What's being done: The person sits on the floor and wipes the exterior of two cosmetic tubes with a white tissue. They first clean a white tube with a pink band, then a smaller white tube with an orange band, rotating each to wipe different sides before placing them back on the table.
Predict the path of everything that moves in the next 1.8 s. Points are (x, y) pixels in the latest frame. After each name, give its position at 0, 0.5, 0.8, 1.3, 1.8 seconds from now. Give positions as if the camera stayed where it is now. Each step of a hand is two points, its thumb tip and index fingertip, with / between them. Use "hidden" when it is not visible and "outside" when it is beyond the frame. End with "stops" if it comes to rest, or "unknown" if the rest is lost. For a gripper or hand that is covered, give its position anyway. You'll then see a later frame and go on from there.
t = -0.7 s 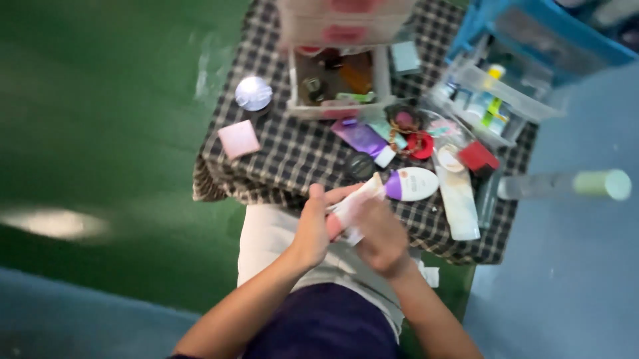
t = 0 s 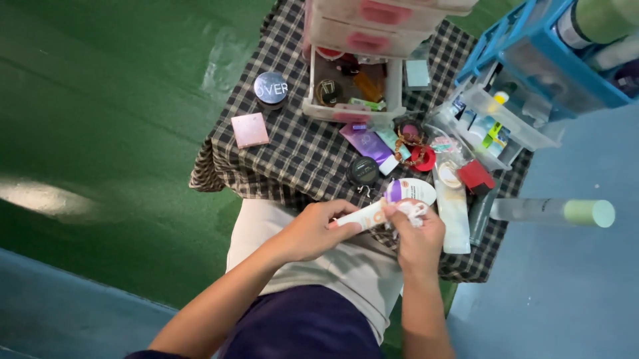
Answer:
white cosmetic tube with pink cap: (363, 217) (362, 205) (364, 207) (364, 205) (366, 201)
white tissue: (412, 211) (369, 224) (374, 216) (388, 194) (388, 202)
left hand: (358, 224)/(363, 215) (367, 211)/(373, 205) (368, 218)/(371, 202) (360, 217)/(371, 192) (355, 220)/(367, 189)
right hand: (384, 206)/(395, 203) (374, 224)/(363, 208) (382, 221)/(373, 201) (390, 215)/(376, 197) (376, 236)/(363, 216)

